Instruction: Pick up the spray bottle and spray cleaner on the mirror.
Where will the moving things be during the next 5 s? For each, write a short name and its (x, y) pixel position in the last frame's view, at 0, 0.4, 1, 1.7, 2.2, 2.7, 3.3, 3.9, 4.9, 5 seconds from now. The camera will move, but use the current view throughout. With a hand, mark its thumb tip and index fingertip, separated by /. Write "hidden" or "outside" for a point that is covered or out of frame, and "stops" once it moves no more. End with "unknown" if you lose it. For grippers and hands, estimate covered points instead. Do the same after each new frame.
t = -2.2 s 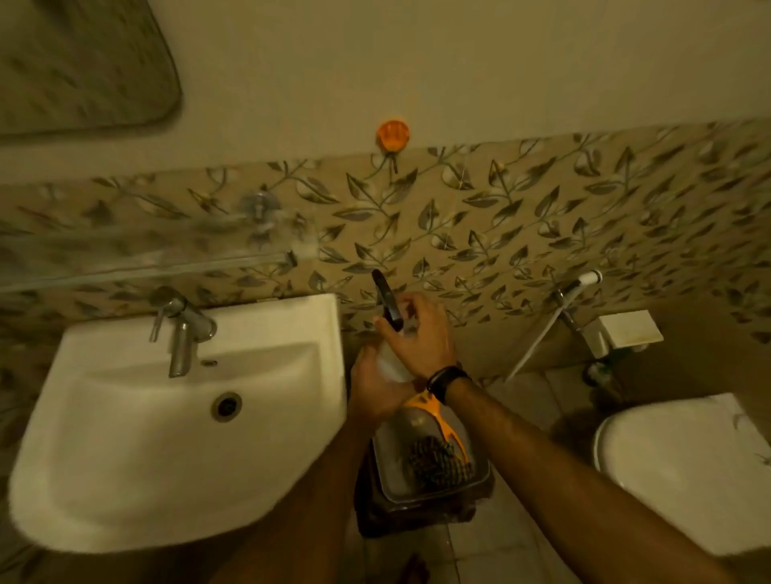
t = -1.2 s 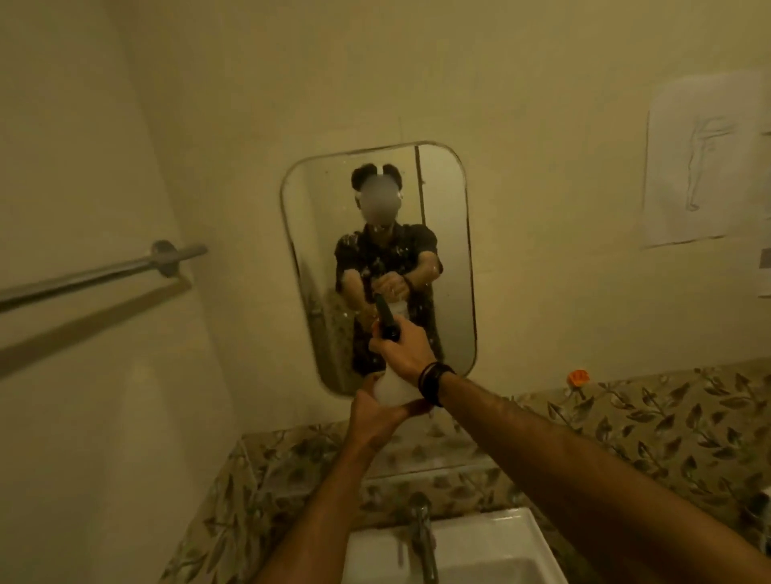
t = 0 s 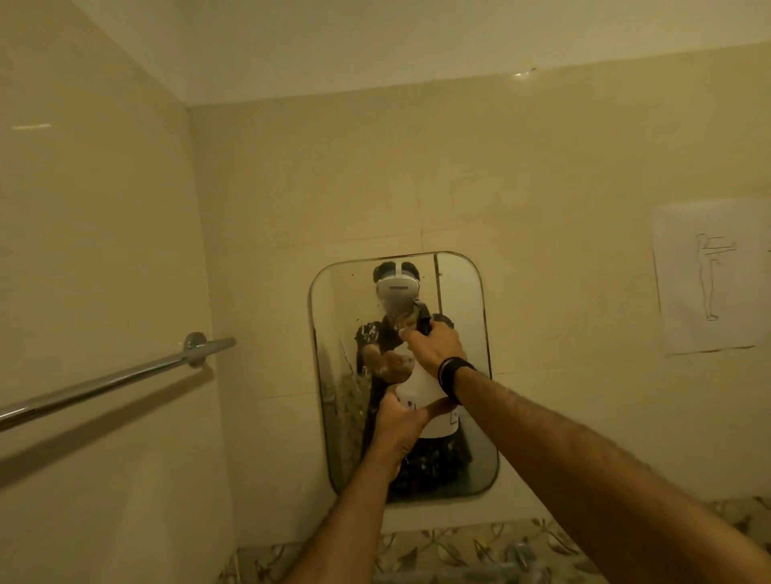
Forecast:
white spray bottle with black trigger: (425, 383) (461, 372) (425, 434) (398, 524) (439, 573) (491, 545) (418, 504) (466, 471) outside outside
left hand: (452, 401)/(417, 385) (497, 401)/(451, 374) (456, 451)/(421, 433) (425, 543)/(399, 530) outside outside/(493, 569) (448, 547)/(424, 524) (492, 514)/(463, 491) outside outside
right hand: (400, 331)/(410, 334) (452, 319)/(460, 335) (393, 377)/(401, 388) (363, 472)/(374, 479) (415, 516)/(424, 530) (472, 488)/(477, 506) (403, 447)/(409, 461) (452, 418)/(455, 429) outside outside

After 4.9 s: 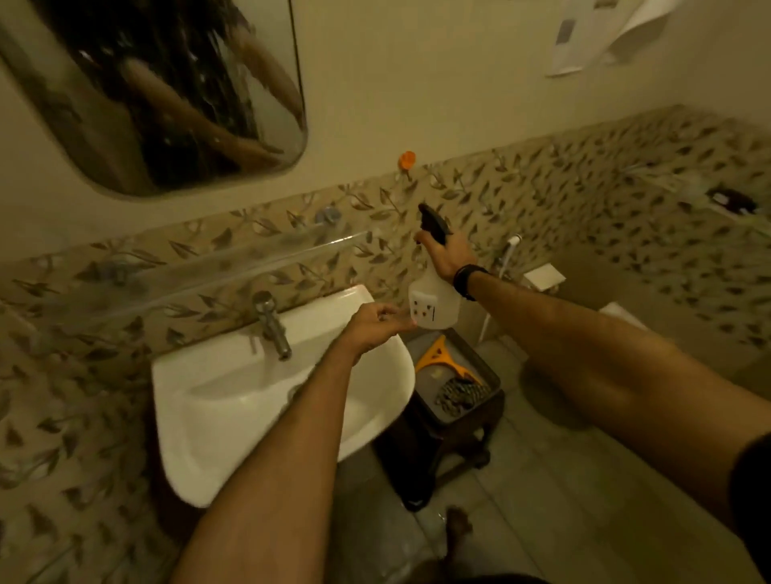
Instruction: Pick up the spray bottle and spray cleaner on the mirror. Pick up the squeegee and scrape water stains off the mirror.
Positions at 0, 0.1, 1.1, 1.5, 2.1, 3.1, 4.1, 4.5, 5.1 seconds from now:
white spray bottle with black trigger: (434, 287) (456, 299) (436, 358) (428, 368) (429, 367) (429, 367) hidden hidden hidden
orange squeegee: (441, 359) (441, 359) (441, 359) (441, 359) (438, 357) (428, 254) outside outside outside
left hand: (420, 323)/(399, 315) (432, 339)/(412, 330) (453, 385)/(442, 383) (447, 392)/(437, 386) (461, 400)/(447, 400) (466, 310)/(459, 302) (182, 118)/(139, 36) outside outside
right hand: (419, 234)/(428, 257) (437, 248)/(448, 270) (427, 345)/(434, 351) (423, 369)/(426, 361) (448, 368)/(455, 361) (439, 271)/(438, 274) outside outside outside

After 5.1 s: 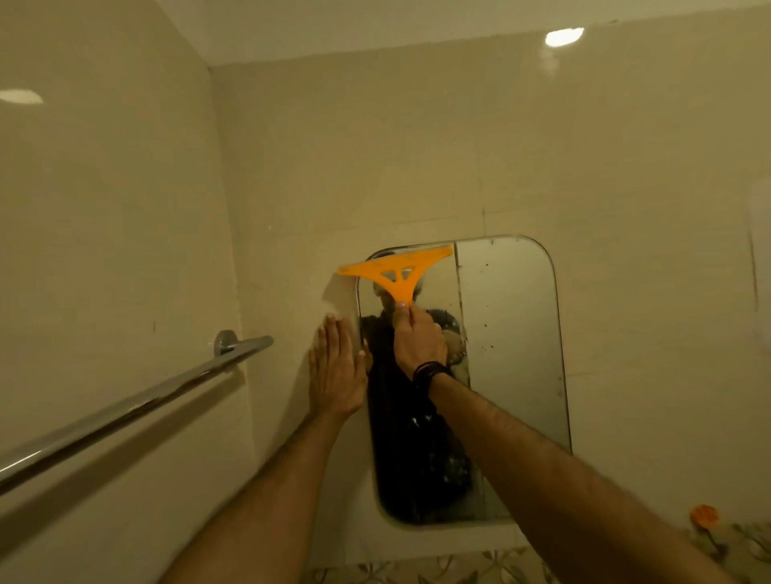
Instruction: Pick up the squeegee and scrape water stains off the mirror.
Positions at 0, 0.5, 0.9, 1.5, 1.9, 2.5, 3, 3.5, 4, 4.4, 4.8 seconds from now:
orange squeegee: (399, 277) (417, 345) (418, 269) (424, 362) (424, 315) (429, 358) (430, 401) (424, 376) (440, 449) (423, 382) (434, 458)
left hand: (360, 344)/(337, 317) (353, 368)/(335, 336) (355, 371)/(336, 339) (353, 370)/(335, 340) (353, 370)/(336, 340) (353, 372)/(335, 343) (354, 381)/(335, 351) (354, 381)/(335, 352) (353, 382)/(335, 352) (353, 382)/(334, 353) (352, 392)/(334, 361)
right hand: (402, 299)/(393, 316) (419, 373)/(409, 386) (422, 292)/(417, 317) (427, 395)/(419, 410) (426, 345)/(419, 360) (431, 390)/(426, 396) (439, 436)/(430, 437) (431, 409)/(425, 426) (445, 487)/(438, 506) (429, 417)/(422, 426) (438, 498)/(430, 512)

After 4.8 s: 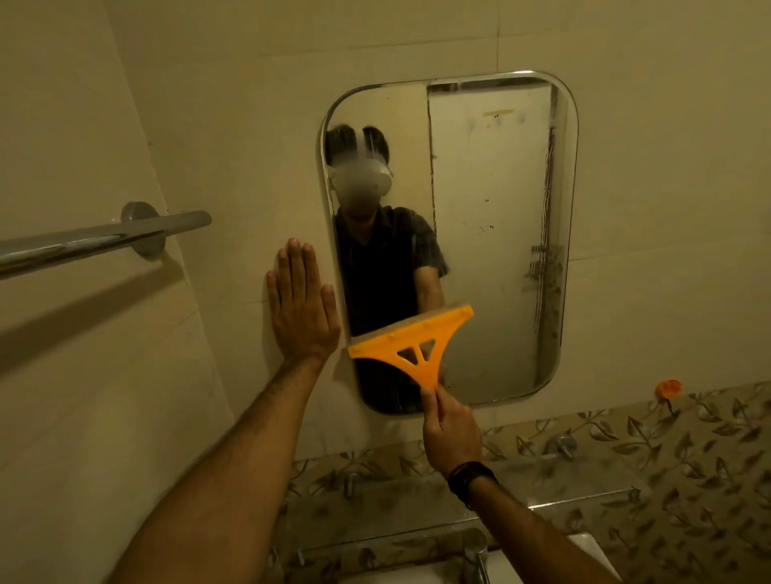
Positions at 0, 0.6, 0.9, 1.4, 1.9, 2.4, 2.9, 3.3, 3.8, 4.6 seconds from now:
orange squeegee: (419, 352) (425, 294) (429, 338) (437, 408) (430, 344) (434, 428) (433, 371) (441, 428) (452, 248) (381, 107)
left hand: (323, 284)/(299, 248) (327, 286)/(298, 250) (327, 287)/(299, 251) (328, 285)/(298, 250) (331, 286)/(298, 251) (331, 285)/(298, 252) (331, 284)/(297, 251) (330, 285)/(298, 250) (320, 248)/(293, 210) (309, 176)/(272, 135)
right hand: (426, 390)/(416, 404) (436, 333)/(425, 347) (438, 373)/(427, 382) (446, 443)/(443, 470) (438, 378)/(432, 401) (441, 463)/(440, 495) (442, 405)/(440, 434) (451, 461)/(447, 490) (458, 285)/(448, 316) (406, 123)/(431, 164)

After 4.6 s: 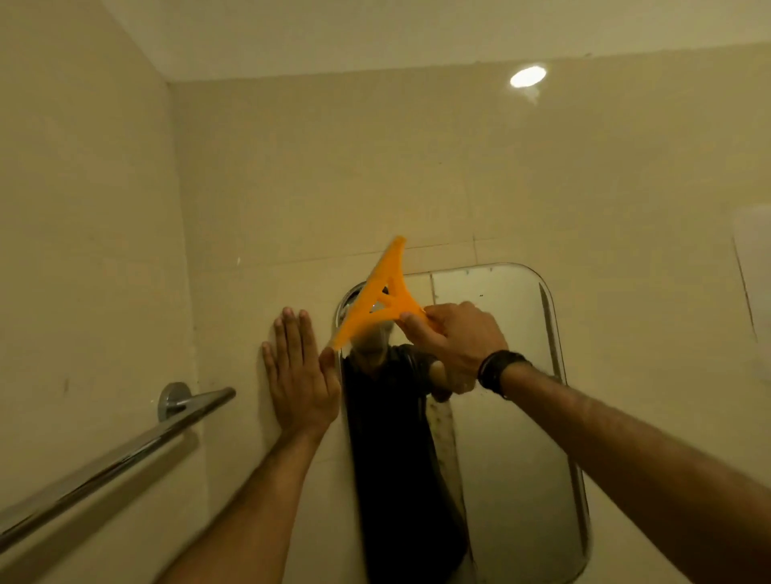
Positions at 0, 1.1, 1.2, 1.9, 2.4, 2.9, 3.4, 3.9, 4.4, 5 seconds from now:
orange squeegee: (385, 299) (389, 324) (399, 325) (490, 299) (486, 362) (486, 429) (451, 358) (465, 517) (474, 365) (499, 568)
left hand: (324, 349)/(296, 317) (325, 350)/(296, 317) (324, 350)/(295, 317) (327, 351)/(296, 317) (327, 350)/(296, 316) (329, 354)/(296, 322) (329, 378)/(298, 343) (332, 401)/(299, 367) (333, 403)/(299, 369) (337, 430)/(301, 398)
right hand: (406, 312)/(429, 338) (410, 326)/(432, 326) (423, 332)/(453, 339) (517, 316)/(523, 352) (493, 390)/(486, 417) (501, 461)/(505, 506) (458, 385)/(454, 412) (475, 561)/outside (478, 391)/(473, 424) outside

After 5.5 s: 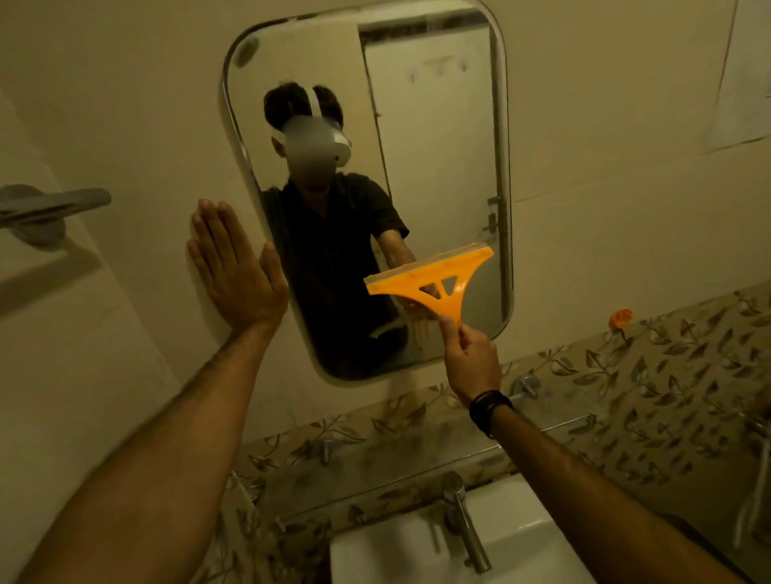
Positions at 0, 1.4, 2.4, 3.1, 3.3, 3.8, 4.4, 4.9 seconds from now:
orange squeegee: (440, 288) (414, 383) (384, 387) (375, 317) (377, 287) (355, 147) (420, 31) (445, 97)
left hand: (261, 241)/(213, 211) (264, 241)/(212, 213) (264, 244)/(214, 215) (265, 244)/(215, 213) (264, 247)/(217, 211) (209, 123)/(153, 70) (212, 107)/(158, 63) (214, 118)/(166, 75)
right hand: (446, 318)/(447, 357) (420, 409)/(429, 451) (389, 416)/(401, 453) (394, 349)/(415, 378) (397, 317)/(422, 348) (372, 183)/(381, 228) (432, 47)/(419, 122) (454, 117)/(431, 179)

